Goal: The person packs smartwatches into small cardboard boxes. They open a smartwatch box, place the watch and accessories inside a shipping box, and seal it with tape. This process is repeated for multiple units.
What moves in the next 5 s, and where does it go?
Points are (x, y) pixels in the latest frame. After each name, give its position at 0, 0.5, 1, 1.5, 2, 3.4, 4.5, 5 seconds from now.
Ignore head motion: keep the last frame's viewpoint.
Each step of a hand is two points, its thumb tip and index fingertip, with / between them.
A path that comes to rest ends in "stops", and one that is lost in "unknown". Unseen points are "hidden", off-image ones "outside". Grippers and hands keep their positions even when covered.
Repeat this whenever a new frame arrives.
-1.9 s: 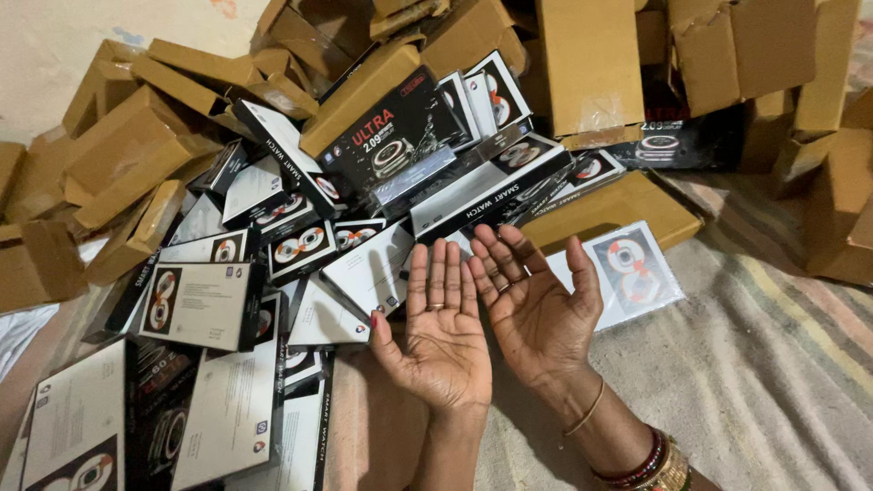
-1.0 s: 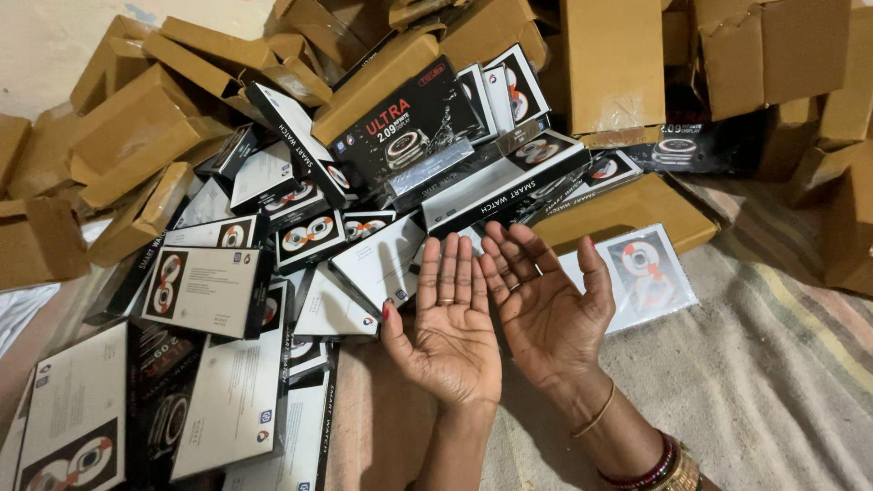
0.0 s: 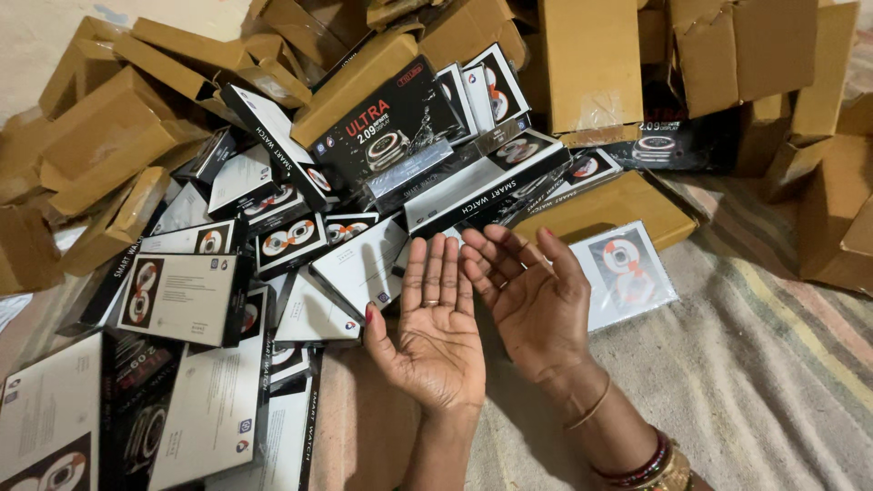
shrink-wrapped smartwatch box: (614, 278) (570, 295) (565, 293) (546, 269) (498, 282) (500, 291) (517, 254) (563, 240)
left hand: (363, 312)/(421, 241) (504, 294)/(466, 263) (538, 372)/(488, 263) (496, 300)/(476, 272) (510, 348)/(476, 255) (451, 298)/(457, 283) (509, 318)/(461, 248) (501, 279)/(465, 244)
right hand: (548, 232)/(493, 235) (569, 251)/(630, 215) (532, 310)/(600, 210) (572, 217)/(582, 188) (516, 274)/(549, 220) (547, 247)/(556, 233) (608, 203)/(598, 200) (601, 210)/(648, 166)

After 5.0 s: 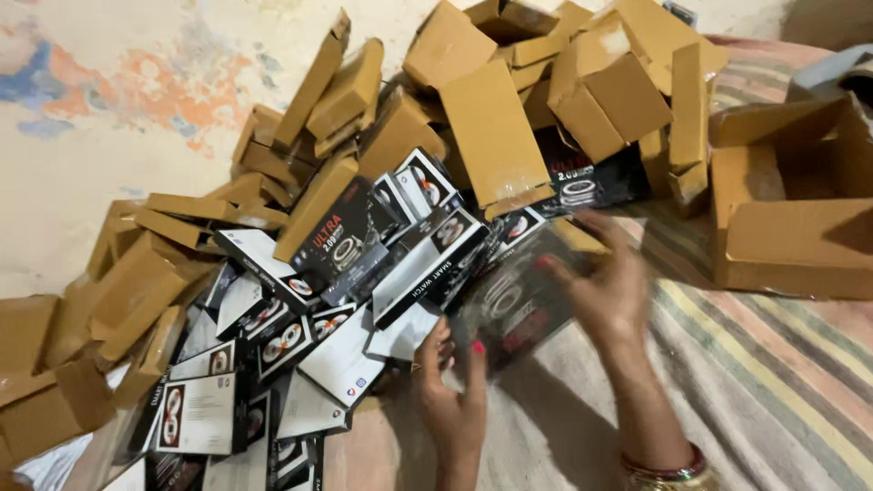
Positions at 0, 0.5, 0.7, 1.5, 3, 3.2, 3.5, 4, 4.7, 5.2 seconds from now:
shrink-wrapped smartwatch box: (518, 303) (658, 190) (649, 197) (570, 269) (542, 316) (539, 319) (541, 325) (534, 317) (462, 339) (461, 345)
flat brown shipping box: (573, 245) (563, 272) (528, 354) (433, 434) (429, 441) (430, 441) (428, 443) (429, 429) (410, 410) (415, 413)
left hand: (475, 346)/(441, 319) (539, 291)/(522, 298) (468, 383)/(453, 366) (484, 388)/(471, 376) (543, 427)/(463, 359) (527, 456)/(460, 364) (506, 467)/(454, 356) (508, 439)/(450, 326) (493, 401)/(418, 309) (489, 400)/(422, 307)
right hand: (549, 269)/(582, 223) (767, 198)/(787, 207) (750, 204)/(763, 209) (627, 220)/(651, 204) (577, 261)/(591, 242) (576, 262)/(589, 247) (573, 263)/(587, 247) (566, 256)/(576, 243) (471, 343)/(465, 325) (482, 340)/(461, 313)

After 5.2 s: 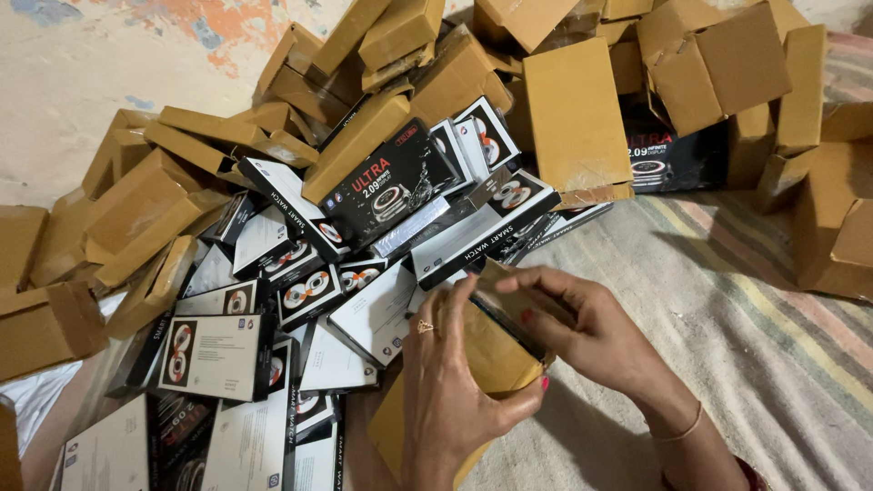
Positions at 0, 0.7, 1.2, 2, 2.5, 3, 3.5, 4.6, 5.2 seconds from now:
flat brown shipping box: (457, 389) (447, 382) (442, 389) (429, 403) (430, 412) (480, 427) (473, 424) (466, 409) (469, 400)
large open cardboard carton: (835, 211) (835, 211) (835, 211) (835, 211) (835, 211) (835, 211) (835, 211) outside (265, 261)
left hand: (531, 380)/(463, 276) (518, 359)/(422, 283) (518, 368)/(449, 294) (483, 375)/(442, 297) (505, 374)/(448, 302) (580, 425)/(535, 344) (568, 425)/(526, 345) (564, 413)/(524, 327) (562, 410)/(534, 336)
right hand: (525, 316)/(501, 285) (503, 327)/(480, 294) (497, 318)/(493, 291) (469, 371)/(469, 309) (482, 348)/(472, 323) (552, 300)/(548, 292) (547, 298)/(538, 284) (647, 119)/(713, 18) (680, 137)/(741, 45)

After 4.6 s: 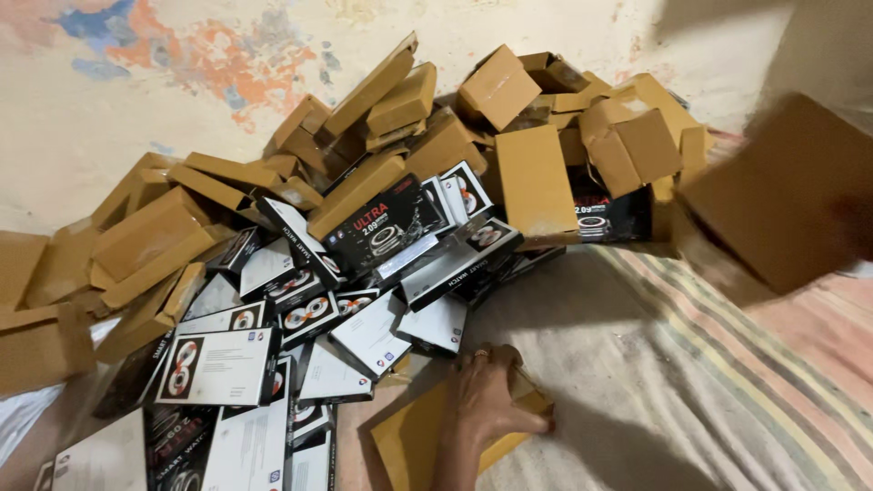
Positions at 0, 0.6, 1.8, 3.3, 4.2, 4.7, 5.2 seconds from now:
flat brown shipping box: (457, 426) (461, 414) (473, 423) (470, 421) (473, 419) (480, 402) (450, 402)
large open cardboard carton: (780, 198) (290, 278) stops
grey tape dispenser: hidden (841, 195) (678, 281) (634, 302) stops
left hand: (544, 427)/(509, 351) (543, 421)/(518, 358) (558, 424)/(530, 361) (552, 426)/(530, 360) (547, 429)/(533, 356) (546, 397)/(521, 323) (534, 374)/(477, 322)
right hand: (599, 175)/(636, 118) (628, 198)/(664, 137) (695, 311)/(755, 288) (686, 282)/(681, 288) (711, 360)/(720, 355) (604, 366)/(606, 351) (498, 343)/(502, 325)

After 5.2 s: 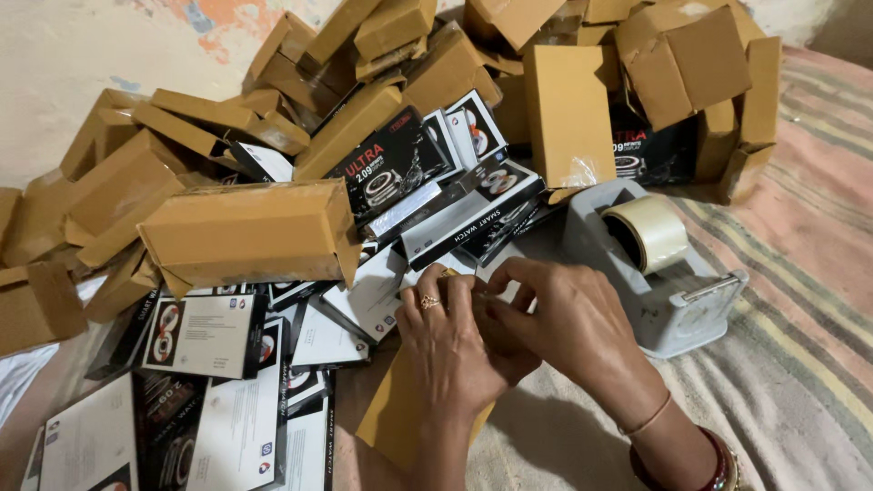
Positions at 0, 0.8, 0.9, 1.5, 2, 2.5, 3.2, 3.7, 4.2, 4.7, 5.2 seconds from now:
flat brown shipping box: (439, 375) (433, 374) (427, 378) (421, 375) (467, 378) (451, 385) (503, 382) (503, 423) (496, 450) (579, 416) (802, 264)
left hand: (534, 343)/(471, 285) (488, 327)/(432, 254) (484, 326)/(441, 259) (489, 342)/(436, 290) (508, 384)/(434, 275) (379, 372)/(382, 374) (406, 442)/(378, 390) (375, 386)/(400, 360) (364, 375)/(390, 357) (364, 369)/(379, 355) (407, 363)/(407, 355)
right hand: (495, 311)/(500, 290) (475, 311)/(466, 282) (470, 308)/(465, 281) (483, 314)/(478, 308) (515, 289)/(516, 268) (479, 295)/(492, 276) (594, 214)/(523, 266) (492, 295)/(477, 282) (502, 407)/(457, 327) (606, 418)/(575, 286) unknown

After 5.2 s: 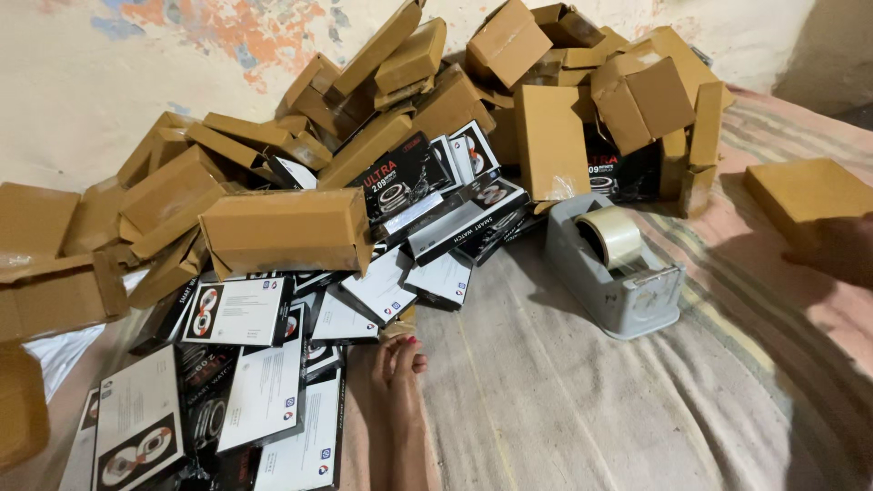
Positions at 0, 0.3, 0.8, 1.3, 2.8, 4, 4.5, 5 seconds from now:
flat brown shipping box: (678, 234) (753, 198) stops
black and white smartwatch box: (439, 278) (439, 278) (428, 271) (439, 255) (494, 355) (486, 350) (491, 345) (488, 361)
left hand: (411, 342)/(412, 338) (416, 341)/(414, 337) (420, 333)/(418, 329) (423, 332)/(417, 328) (456, 359)/(458, 327) (456, 348)/(461, 323) (454, 355)/(456, 325) (464, 356)/(462, 325)

